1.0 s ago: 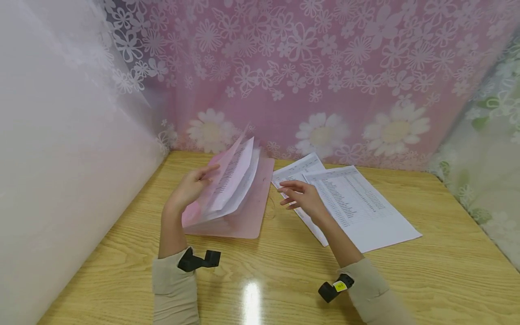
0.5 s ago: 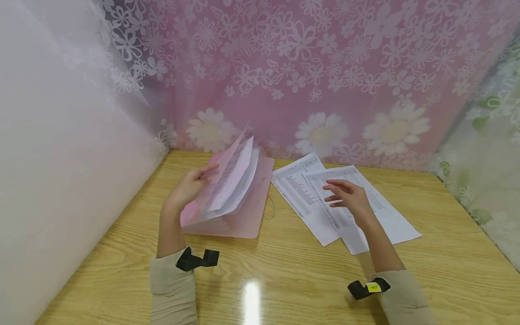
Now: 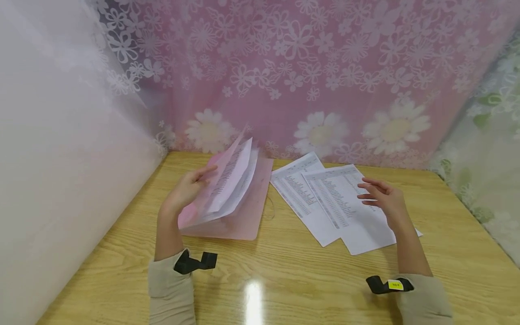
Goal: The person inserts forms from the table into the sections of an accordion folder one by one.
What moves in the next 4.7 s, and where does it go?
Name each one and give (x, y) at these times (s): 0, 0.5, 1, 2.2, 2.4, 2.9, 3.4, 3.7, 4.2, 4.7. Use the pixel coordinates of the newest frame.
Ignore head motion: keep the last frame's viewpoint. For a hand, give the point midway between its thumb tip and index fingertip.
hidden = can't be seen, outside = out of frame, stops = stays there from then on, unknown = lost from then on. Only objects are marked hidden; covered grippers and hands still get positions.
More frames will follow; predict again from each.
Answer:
white printed form: (359, 206) (359, 206) (358, 206) (355, 201) (355, 201) (356, 198) (358, 188) (347, 184) (325, 177) (307, 176)
right hand: (369, 183) (391, 196) (392, 207) (389, 213) (389, 209) (387, 207) (391, 198) (382, 193) (361, 189) (341, 189)

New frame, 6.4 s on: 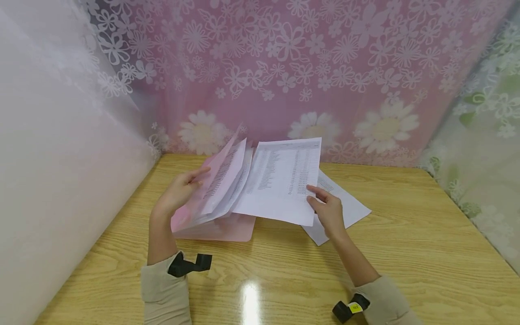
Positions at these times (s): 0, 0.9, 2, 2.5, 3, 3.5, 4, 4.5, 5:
white printed form: (280, 178) (270, 186) (253, 187) (246, 189) (242, 191) (237, 193) (235, 193) hidden hidden
right hand: (313, 192) (303, 196) (281, 190) (269, 192) (256, 194) (248, 198) (243, 201) (256, 196) (300, 188)

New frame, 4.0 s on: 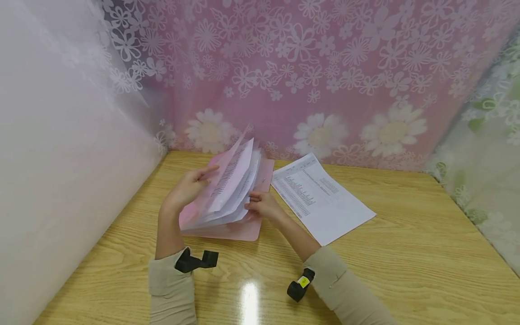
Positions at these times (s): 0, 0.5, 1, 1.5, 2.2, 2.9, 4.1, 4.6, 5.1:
white printed form: (321, 197) (321, 197) (321, 197) (321, 197) (319, 197) (319, 197) (326, 205) (326, 203) (328, 186)
right hand: (250, 200) (263, 195) (306, 189) (348, 192) (367, 202) (366, 207) (363, 224) (358, 213) (359, 199)

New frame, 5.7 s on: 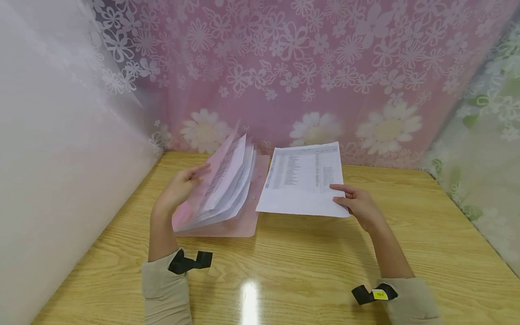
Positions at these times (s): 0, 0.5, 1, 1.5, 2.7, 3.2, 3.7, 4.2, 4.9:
white printed form: (304, 179) (296, 178) (302, 175) (299, 175) (287, 182) (279, 185) (273, 187) (265, 188) (252, 190)
right hand: (337, 191) (326, 192) (332, 189) (329, 190) (317, 193) (310, 197) (304, 199) (294, 197) (271, 198)

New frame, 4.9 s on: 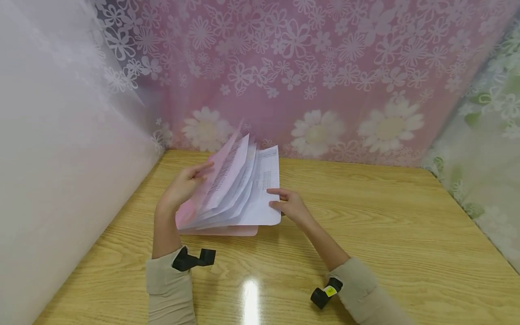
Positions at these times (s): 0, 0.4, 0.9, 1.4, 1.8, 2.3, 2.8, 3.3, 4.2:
white printed form: (254, 189) (252, 189) (252, 189) (250, 189) (247, 191) (244, 192) hidden hidden hidden
left hand: (216, 170) (215, 169) (215, 169) (215, 169) (216, 170) (218, 170) (217, 170) (221, 171) (236, 189)
right hand: (273, 197) (267, 196) (267, 192) (265, 194) (259, 196) (252, 196) (257, 198) (272, 204) (269, 215)

